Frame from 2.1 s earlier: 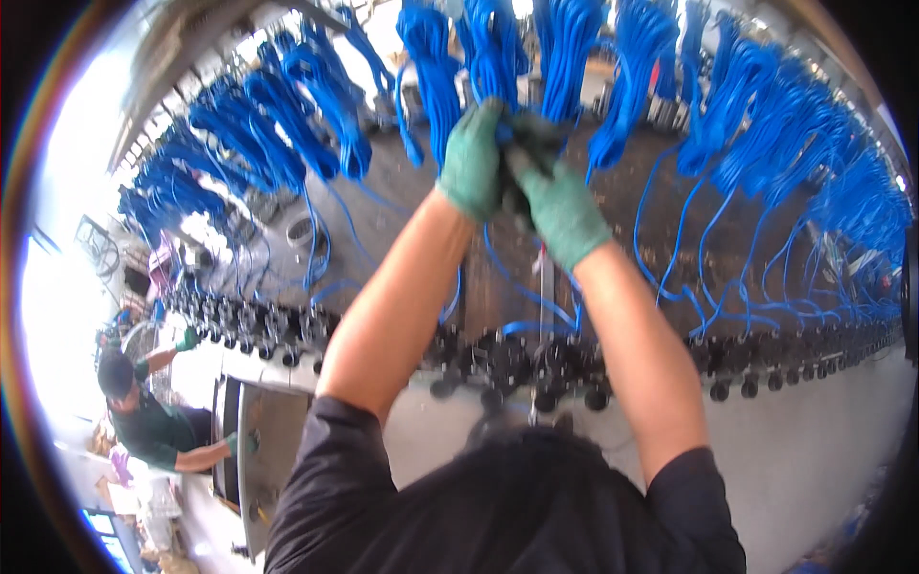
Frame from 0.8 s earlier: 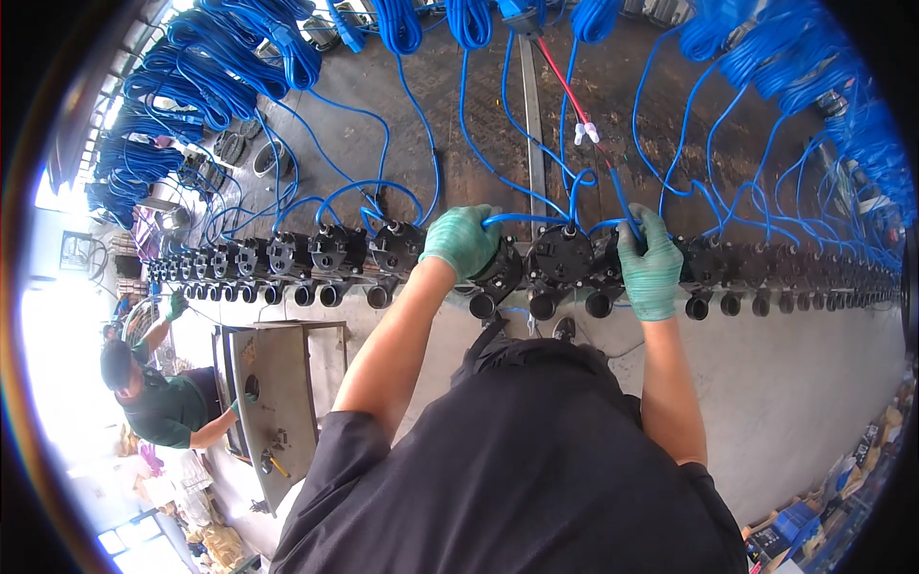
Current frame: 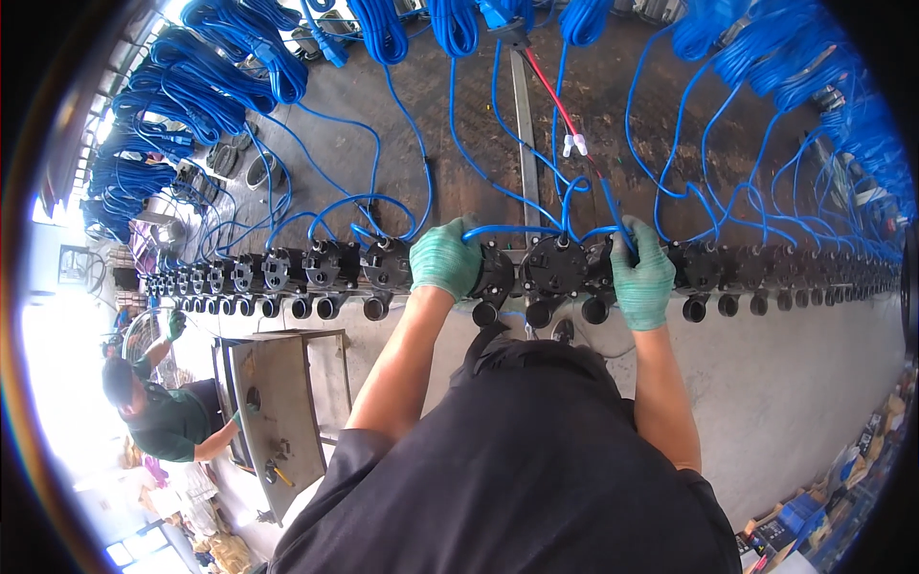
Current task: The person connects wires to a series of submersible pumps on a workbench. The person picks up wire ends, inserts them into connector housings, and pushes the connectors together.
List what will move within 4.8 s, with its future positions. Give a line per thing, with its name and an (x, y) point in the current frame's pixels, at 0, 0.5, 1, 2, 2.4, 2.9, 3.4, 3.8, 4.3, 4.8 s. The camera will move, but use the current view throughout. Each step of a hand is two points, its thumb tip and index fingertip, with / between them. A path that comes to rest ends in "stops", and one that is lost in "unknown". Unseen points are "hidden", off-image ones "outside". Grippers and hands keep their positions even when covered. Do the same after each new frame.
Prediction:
black test socket with red wires and blue lead: (523, 46) (523, 46) (523, 46) (546, 117) (760, 123) (633, 38) (602, 42) (598, 37) (609, 44) (609, 44)
blue power cord plug: (495, 16) (495, 16) (495, 16) outside (393, 20) stops
blue power cord plug: hidden hidden hidden hidden outside (595, 2) (574, 12) outside (591, 16) (591, 16)
left hand: (472, 232)/(469, 230) (481, 217)/(474, 234) (488, 234)/(478, 229) outside outside outside outside outside (535, 283)/(518, 276) (576, 240)/(567, 242)
right hand: (619, 235)/(629, 219) (619, 233)/(628, 216) (611, 241)/(626, 217) (514, 79)/(505, 94) (779, 96)/(733, 73) (638, 40)/(626, 53) (598, 38)/(584, 61) (611, 67)/(588, 67) (653, 222)/(668, 199) (621, 240)/(639, 220)

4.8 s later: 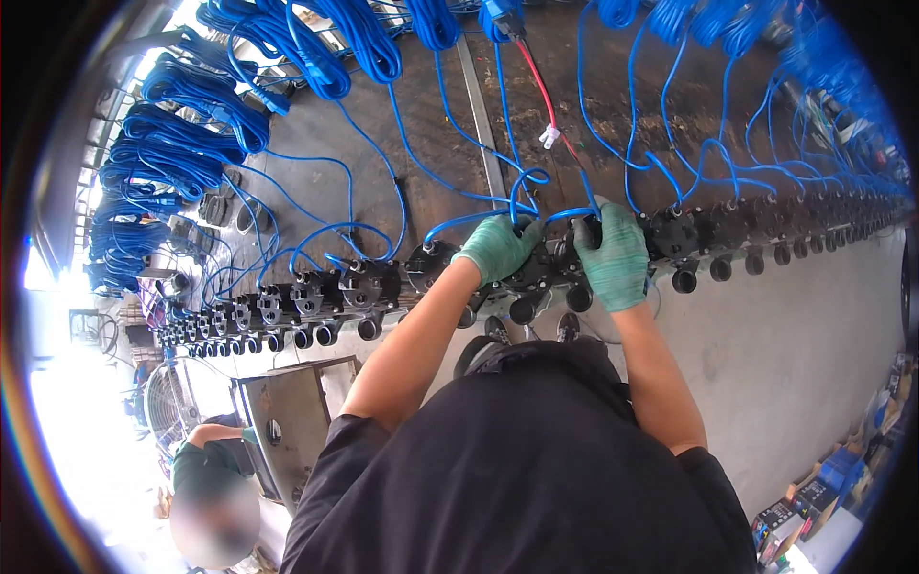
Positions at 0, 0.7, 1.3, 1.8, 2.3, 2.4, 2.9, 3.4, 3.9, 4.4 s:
black test socket with red wires and blue lead: (514, 34) (514, 34) (514, 34) (514, 34) (501, 38) (510, 28) (665, 78) (721, 69) (613, 6) (588, 16)
blue power cord plug: (500, 14) (500, 14) (500, 14) (500, 14) outside outside outside outside stops
left hand: (541, 231)/(536, 235) (524, 216)/(517, 240) (526, 223)/(516, 235) (527, 219)/(511, 228) outside/(493, 7) outside/(509, 0) outside outside outside outside
right hand: (583, 223)/(597, 200) (584, 224)/(598, 203) (584, 222)/(597, 200) (579, 206)/(609, 168) (487, 15)/(483, 25) (486, 9)/(482, 19) (665, 71)/(646, 63) (744, 63)/(710, 72) outside/(611, 35) (609, 7)/(584, 16)

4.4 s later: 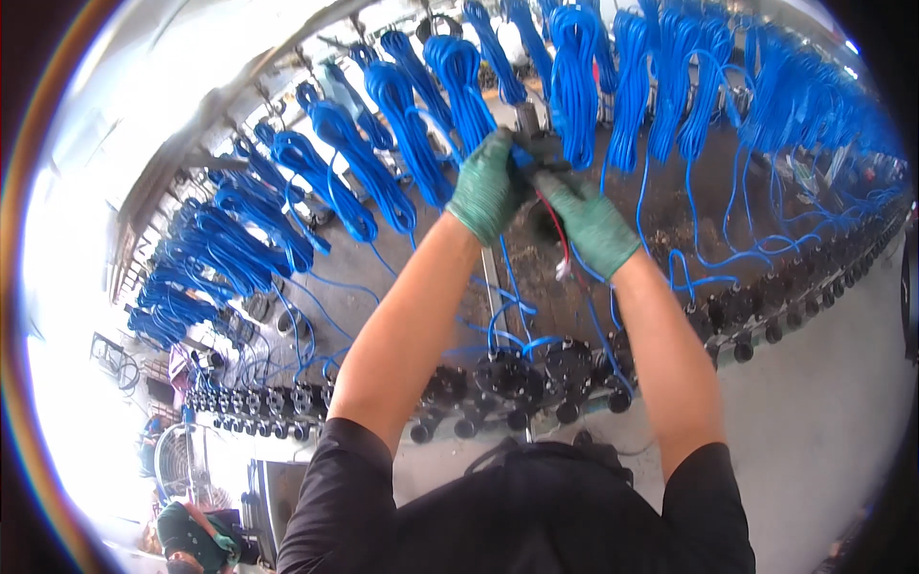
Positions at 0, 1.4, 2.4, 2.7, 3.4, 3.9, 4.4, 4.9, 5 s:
black test socket with red wires and blue lead: (536, 181) (553, 180) (553, 180) (553, 180) (553, 180) (544, 176) (672, 263) (792, 246) (790, 248)
blue power cord plug: (520, 156) hidden (538, 156) (538, 156) (538, 156) (520, 147) (516, 141) (542, 122) (542, 122)
left hand: (507, 128)/(534, 136) (567, 336)/(562, 347) (570, 330)/(565, 335) (546, 330)/(544, 326) (548, 329)/(536, 340) (515, 134)/(532, 141) (517, 135)/(526, 150) (559, 120)/(580, 125) (554, 123)/(577, 123)
right hand: (543, 176)/(532, 182) (613, 333)/(617, 333) (622, 320)/(624, 330) (612, 321)/(614, 328) (588, 227)/(593, 198) (532, 151)/(530, 175) (676, 260)/(659, 260) (820, 244)/(783, 202) (817, 250)/(779, 205)

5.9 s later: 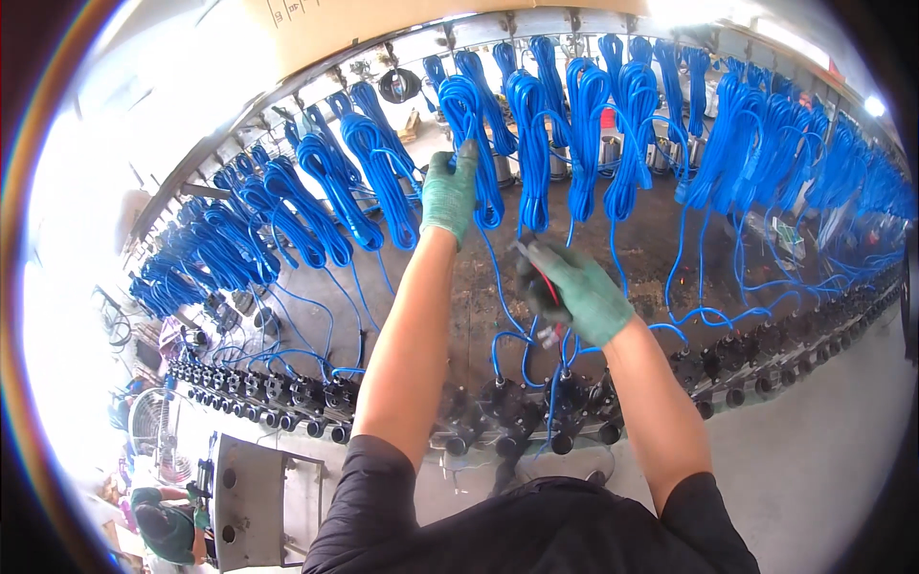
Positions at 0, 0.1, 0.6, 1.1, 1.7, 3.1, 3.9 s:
black test socket with red wires and blue lead: (530, 258) (516, 242) (494, 230) (491, 231) (486, 230) (500, 254) (500, 254)
blue power cord plug: (462, 152) (454, 160) (483, 207) (482, 207) (482, 196) (490, 209) hidden
left hand: (472, 143)/(463, 161) (467, 149)/(462, 171) (472, 170)/(493, 190) (473, 174)/(517, 184) (469, 170)/(528, 177) (516, 374)/(510, 383) (523, 367)/(519, 376)
right hand: (536, 242)/(525, 273) (519, 225)/(510, 254) (510, 212)/(493, 231) (507, 213)/(493, 240) (493, 199)/(482, 227) (545, 378)/(542, 371) (564, 370)/(559, 368)

